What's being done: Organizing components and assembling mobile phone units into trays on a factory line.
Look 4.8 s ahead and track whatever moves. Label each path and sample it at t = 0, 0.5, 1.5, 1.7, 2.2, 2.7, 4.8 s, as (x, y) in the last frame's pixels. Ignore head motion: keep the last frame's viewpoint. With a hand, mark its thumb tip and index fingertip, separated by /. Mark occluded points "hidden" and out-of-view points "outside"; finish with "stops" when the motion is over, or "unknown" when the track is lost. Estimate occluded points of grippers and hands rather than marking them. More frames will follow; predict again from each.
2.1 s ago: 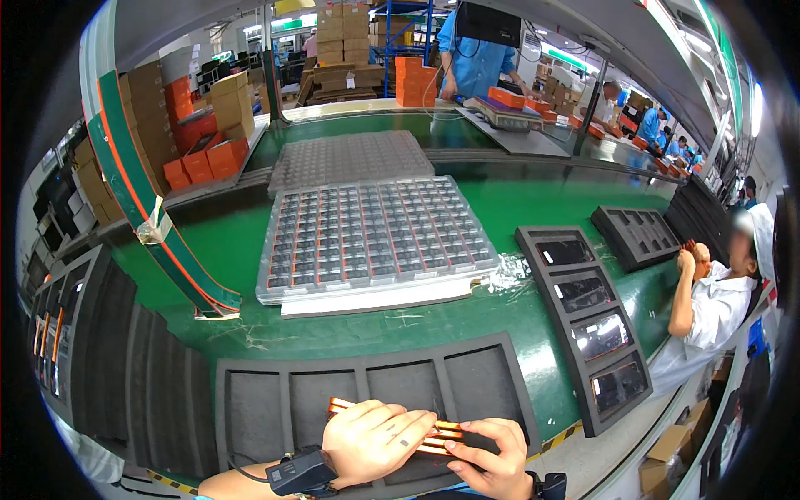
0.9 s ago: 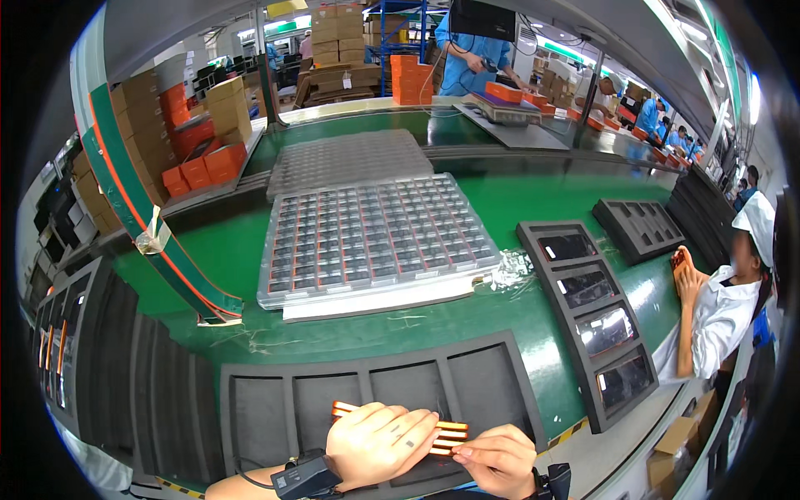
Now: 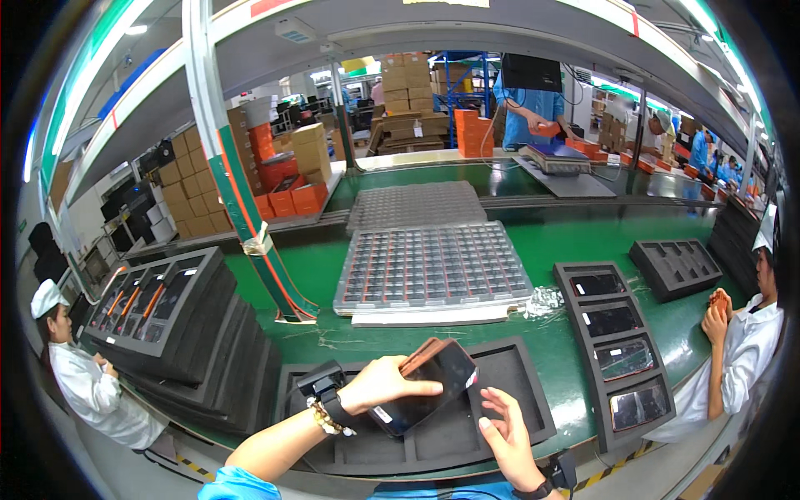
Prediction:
black foam four-slot tray: (415, 412) (415, 412) (415, 412) (415, 412) (412, 405) (425, 410) (621, 329)
bunch of four orange-edged phones: (422, 385) (428, 404) (406, 414) (402, 412) (419, 402) (434, 416) (622, 329)
left hand: (443, 387)/(430, 372) (409, 408)/(415, 407) (363, 421)/(356, 417) (302, 417)/(299, 416) (286, 420)/(270, 399) (277, 444)/(261, 434) (178, 380)/(156, 367)
right hand: (479, 424)/(490, 390) (436, 410)/(437, 395) (446, 419)/(457, 394) (503, 400)/(514, 371) (523, 398)/(539, 369) (532, 443)/(541, 416) unknown

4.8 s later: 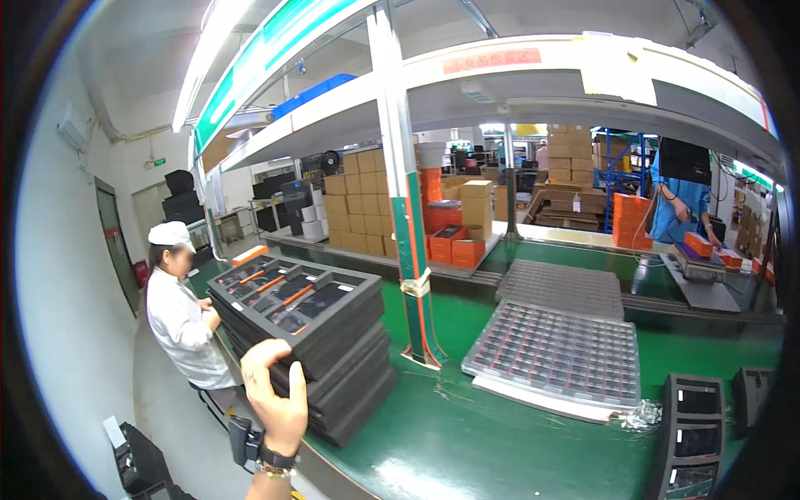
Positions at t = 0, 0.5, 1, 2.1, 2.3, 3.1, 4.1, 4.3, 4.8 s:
black foam four-slot tray: (290, 295) (296, 310) (436, 442) (525, 485) (496, 474) (504, 462) stops
bunch of four orange-edged phones: (288, 294) (293, 309) (431, 447) (524, 486) (496, 475) (506, 464) (473, 450) stops
left hand: (298, 369)/(283, 350) (347, 379)/(314, 360) unknown

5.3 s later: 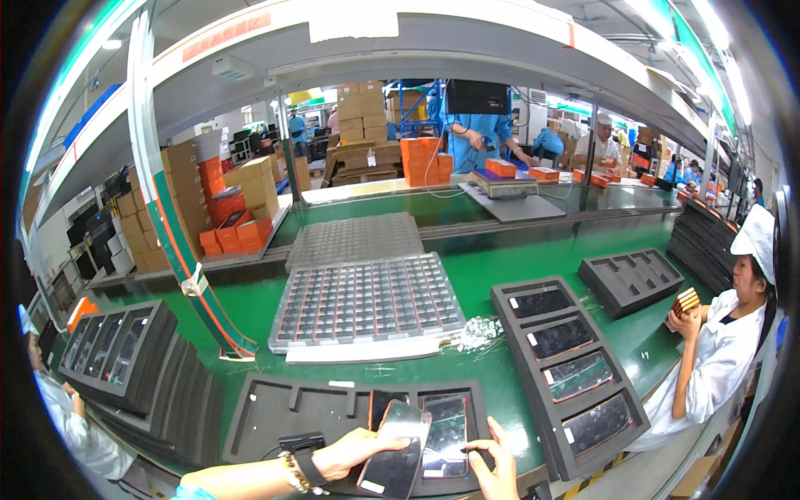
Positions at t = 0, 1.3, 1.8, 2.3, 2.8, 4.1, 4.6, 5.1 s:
bunch of four orange-edged phones: (395, 450) (432, 427) (383, 424) (380, 417) (382, 427) stops
left hand: (398, 442)/(401, 449) (446, 447)/(420, 448) (363, 444)/(353, 432) (367, 437)/(375, 401) (373, 441)/(365, 417) stops
right hand: (472, 455)/(469, 448) (487, 452)/(513, 412) (480, 437)/(477, 409) (421, 386)/(402, 392) (373, 353)/(371, 348) (340, 292)/(342, 289) (340, 299)/(343, 297) (337, 292)/(340, 290)

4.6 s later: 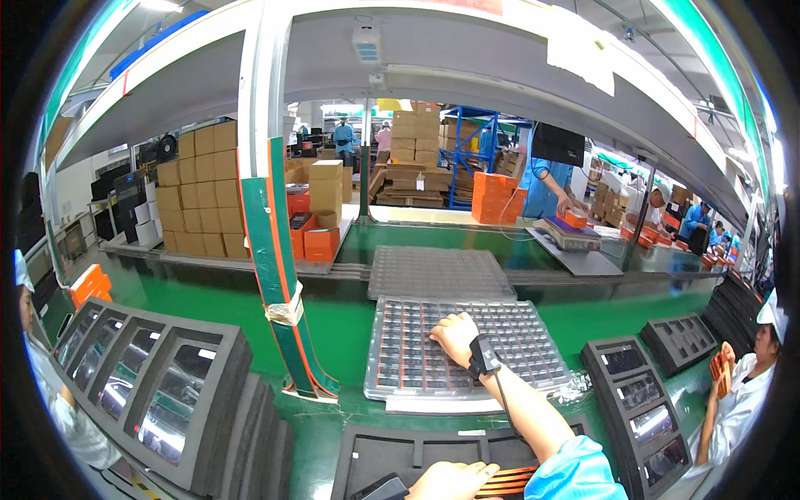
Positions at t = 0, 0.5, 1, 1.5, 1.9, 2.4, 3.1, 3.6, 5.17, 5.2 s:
small orange SIM card trays: (434, 335) (430, 328) (478, 386) (506, 478) (505, 480) (505, 478) hidden hidden hidden hidden
left hand: outside/(492, 473) (499, 498)/(491, 469) outside/(499, 476) (499, 488)/(507, 467) (491, 487)/(495, 475) (492, 491)/(495, 483) stops
right hand: (434, 338)/(436, 335) (428, 329)/(430, 327) (481, 393)/(475, 392) (511, 479)/(512, 473) (512, 485)/(509, 480) (511, 490)/(511, 472) (508, 488)/(513, 480) (544, 472)/(545, 461) (522, 496)/(527, 470) (523, 494)/(528, 469)

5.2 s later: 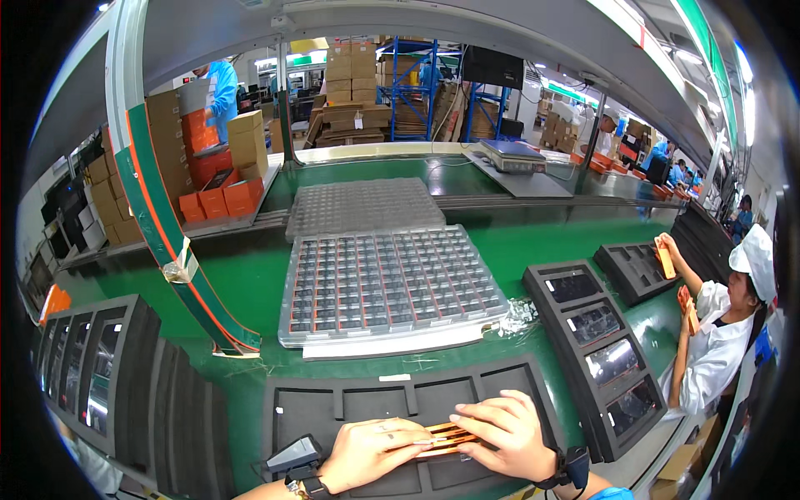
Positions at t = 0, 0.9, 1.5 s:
right hand: (456, 448)/(456, 419) (472, 430)/(467, 420) (472, 453)/(464, 432)

